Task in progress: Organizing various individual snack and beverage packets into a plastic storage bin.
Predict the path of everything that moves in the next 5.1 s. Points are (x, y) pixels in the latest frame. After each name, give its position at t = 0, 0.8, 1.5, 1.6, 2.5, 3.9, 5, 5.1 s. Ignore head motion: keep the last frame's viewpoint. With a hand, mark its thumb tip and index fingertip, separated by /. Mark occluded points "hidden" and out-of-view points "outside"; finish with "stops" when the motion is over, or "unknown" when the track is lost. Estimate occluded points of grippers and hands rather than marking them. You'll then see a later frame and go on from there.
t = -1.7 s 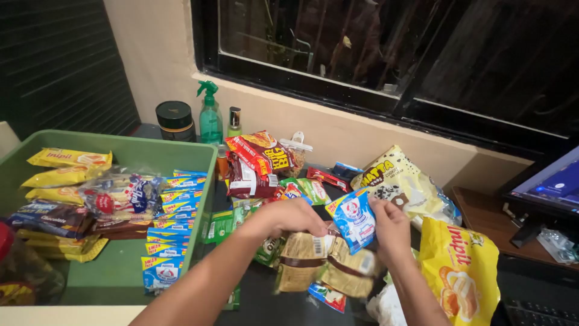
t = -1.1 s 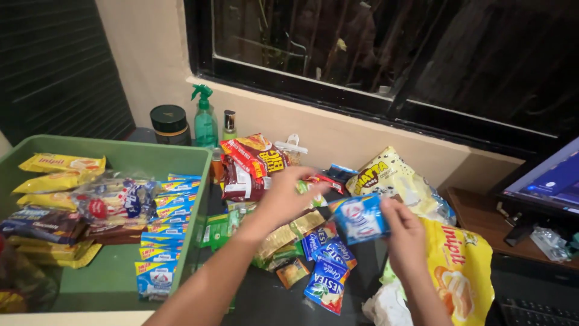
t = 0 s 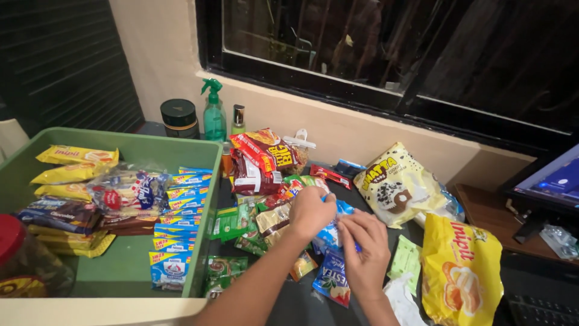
blue powdered milk sachet: (333, 228) (305, 188) (320, 219) (322, 223) (186, 182) (180, 275) (165, 280) (165, 280)
left hand: (334, 194)/(326, 204) (281, 177)/(283, 186) (312, 191)/(304, 203) (315, 192)/(306, 204) (155, 213)/(170, 201) (178, 298)/(161, 257) (294, 160)/(294, 162) (319, 164)/(319, 163)
right hand: (342, 229)/(343, 221) (336, 294)/(334, 289) (351, 317)/(356, 287) (360, 306)/(365, 288) (188, 181)/(188, 176) (181, 256)/(182, 249) (349, 160)/(346, 170) (368, 159)/(364, 164)

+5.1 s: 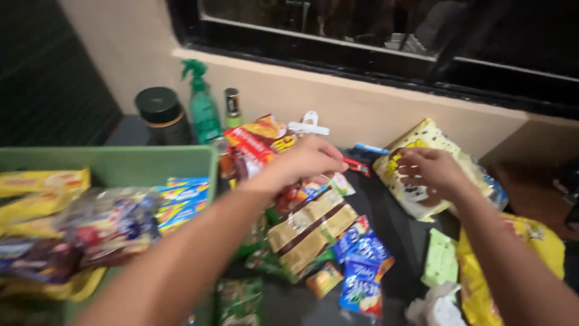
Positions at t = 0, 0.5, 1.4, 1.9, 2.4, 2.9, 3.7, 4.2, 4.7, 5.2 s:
blue powdered milk sachet: (367, 154) (365, 164) (209, 196) (99, 300) (170, 325) (178, 305) (184, 301) (188, 299) (196, 269) (195, 276)
left hand: (344, 167)/(343, 164) (358, 164)/(356, 159) (178, 190)/(196, 180) (88, 296)/(89, 281) outside/(169, 318) (163, 302)/(176, 283) (191, 308)/(210, 279) (174, 289)/(181, 274) (179, 308)/(189, 264) (179, 304)/(172, 261)
right hand: (405, 153)/(398, 157) (368, 167)/(374, 158) (221, 209)/(242, 162) (159, 275)/(184, 204) (192, 245)/(204, 203) (182, 230)/(189, 188) (197, 299)/(202, 299) (240, 287)/(242, 287) outside (199, 323)/(198, 324)

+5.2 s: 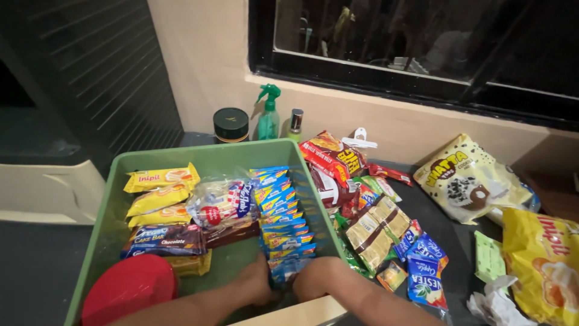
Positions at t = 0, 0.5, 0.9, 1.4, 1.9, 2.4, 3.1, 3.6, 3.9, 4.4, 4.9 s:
blue powdered milk sachet: (288, 271) (276, 277) (296, 291) (291, 282) (286, 286) (297, 280) stops
red Xtra Big noodle packet: (333, 156) (333, 156) (333, 156) (333, 156) (333, 156) (333, 156) (329, 152) (329, 153) (335, 144) (358, 137) (261, 235)
left hand: (282, 295)/(264, 259) (261, 307)/(242, 258) (283, 315)/(271, 316) (283, 299)/(284, 275) (283, 311)/(272, 274) (269, 213)/(256, 213) (337, 151)/(299, 154) (331, 149)/(298, 150) (336, 136)/(315, 129) (365, 115)/(360, 97) (223, 242)/(226, 201)
right hand: (300, 312)/(295, 314) (298, 308)/(288, 314) (300, 249)/(288, 252) (321, 217)/(305, 209) (360, 183)/(352, 180) (379, 172)/(370, 176) (366, 154)/(364, 152) (358, 147)/(349, 152) (364, 142)/(357, 153) (384, 99)/(370, 87) (248, 217)/(262, 165)

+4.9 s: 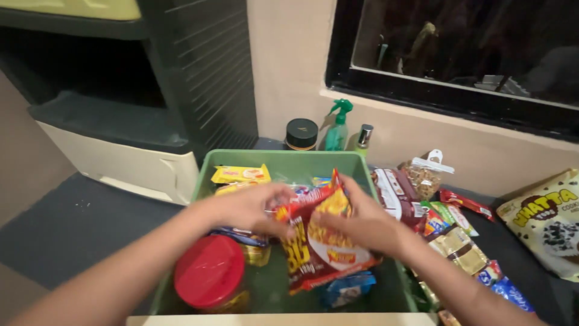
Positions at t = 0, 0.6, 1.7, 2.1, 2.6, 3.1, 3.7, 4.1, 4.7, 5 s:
red Xtra Big noodle packet: (324, 237) (281, 283) stops
red Xtra Big noodle packet: (398, 196) (398, 196) (398, 196) (398, 196) (398, 196) (382, 195) (408, 180) (405, 155) (296, 186) (280, 220)
left hand: (291, 236)/(296, 203) (250, 288)/(246, 266) (305, 322)/(312, 287) (319, 258)/(314, 237) (411, 218)/(412, 186) (398, 221)/(399, 193) (414, 174)/(404, 150) (387, 138)/(388, 134) (290, 173)/(296, 178) (279, 210)/(254, 189)
right hand: (317, 217)/(332, 176) (290, 262)/(296, 238) (305, 289)/(299, 271) (316, 244)/(315, 225) (421, 182)/(419, 181) (414, 189)/(403, 198) (442, 166)/(428, 170) (451, 139)/(417, 144) (329, 180)/(321, 178) (301, 212)/(309, 203)

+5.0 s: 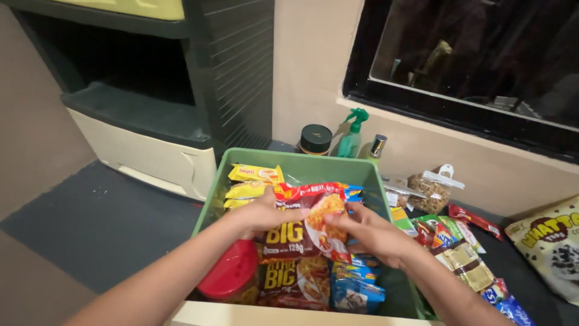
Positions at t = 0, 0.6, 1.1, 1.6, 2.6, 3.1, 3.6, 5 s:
red Xtra Big noodle packet: (306, 222) (302, 269) (297, 258) (300, 255) (297, 283) stops
blue instant noodle packet: hidden hidden hidden hidden hidden hidden (407, 245) (425, 192)
small green and yellow packet: (402, 221) (402, 221) (402, 221) (402, 221) (402, 221) (416, 215) (430, 209) hidden
left hand: (307, 212)/(278, 190) (295, 262)/(282, 256) (304, 276)/(302, 256) (303, 284)/(313, 242) (420, 204)/(422, 198) (412, 257)/(401, 235) (455, 222)/(416, 205) (419, 181)/(407, 171)
right hand: (329, 215)/(333, 208) (320, 248)/(334, 222) (319, 253)/(321, 240) (321, 281)/(316, 243) (455, 205)/(451, 202) (456, 238)/(450, 232) (455, 235)/(448, 226) (480, 185)/(470, 167)

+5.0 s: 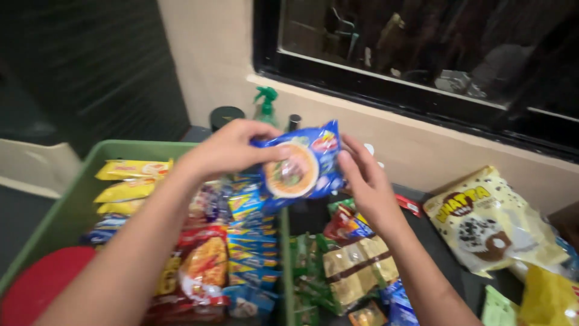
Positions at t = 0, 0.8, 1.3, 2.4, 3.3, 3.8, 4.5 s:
gold and brown twin coffee sachet: (360, 269) (360, 269) (360, 269) (360, 269) (363, 271) (371, 263) (368, 236)
blue instant noodle packet: (301, 167) (186, 251) (185, 251) (170, 254) (183, 254) stops
left hand: (287, 155)/(283, 144) (172, 256)/(179, 223) (187, 300)/(192, 224) (179, 277)/(184, 209) (361, 260)/(362, 240) (362, 280)/(349, 255) (355, 197)/(368, 209)
right hand: (344, 155)/(346, 136) (203, 243)/(204, 221) (195, 248)/(187, 215) (176, 267)/(176, 221) (380, 268)/(383, 255) (392, 259)/(405, 258) (409, 240)/(405, 214)

